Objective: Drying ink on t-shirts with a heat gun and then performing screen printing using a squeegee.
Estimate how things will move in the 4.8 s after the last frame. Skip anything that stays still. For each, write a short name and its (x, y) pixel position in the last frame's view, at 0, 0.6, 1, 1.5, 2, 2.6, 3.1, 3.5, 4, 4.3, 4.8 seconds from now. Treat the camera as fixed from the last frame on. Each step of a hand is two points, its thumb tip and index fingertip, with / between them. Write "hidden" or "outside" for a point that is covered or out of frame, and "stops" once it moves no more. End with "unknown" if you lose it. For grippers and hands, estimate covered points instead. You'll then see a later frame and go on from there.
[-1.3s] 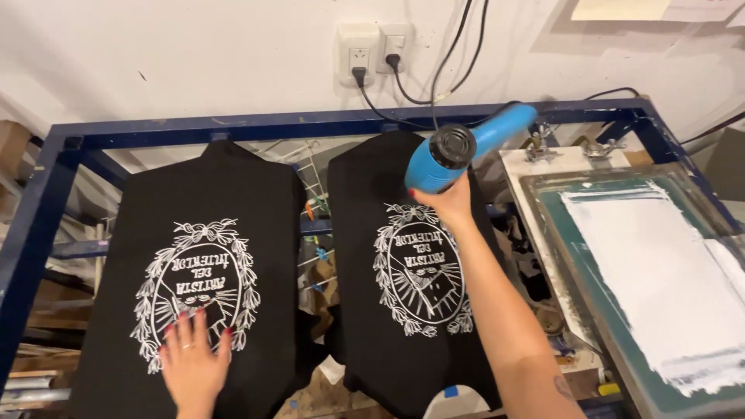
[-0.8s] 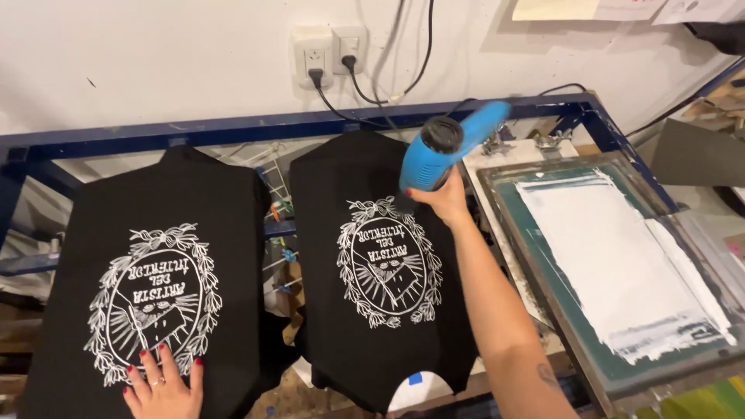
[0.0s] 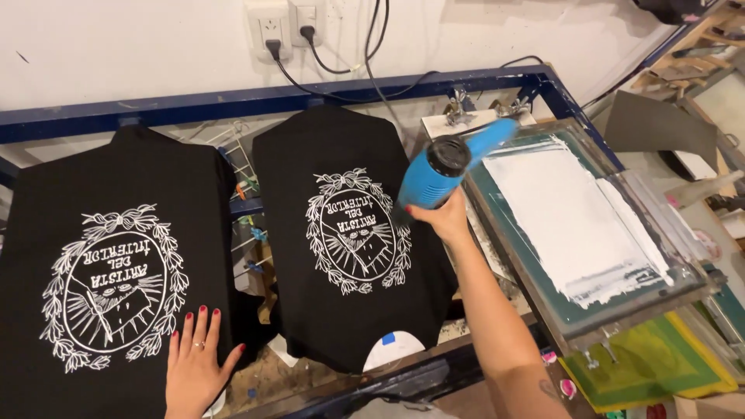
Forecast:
blue heat gun: (443, 168) (457, 205) (470, 232) (415, 233) (395, 216) (354, 163) (352, 128) (359, 118) (386, 145) (382, 171) (419, 184)
left hand: (240, 348)/(215, 310) (239, 349)/(215, 311) (239, 349)/(214, 310) (241, 348)/(217, 311) (244, 348)/(218, 312) (247, 348)/(221, 311) (246, 347)/(222, 312) (246, 347)/(221, 312) (244, 347)/(221, 312) (243, 346)/(220, 311) (253, 321)/(236, 289)
right hand: (407, 207)/(426, 176) (419, 245)/(436, 208) (428, 268)/(449, 225) (385, 285)/(396, 240) (354, 262)/(369, 217) (319, 207)/(349, 162) (319, 170)/(350, 128) (322, 157)/(352, 122) (349, 187)/(378, 148) (352, 223)/(366, 178) (381, 220)/(401, 176)

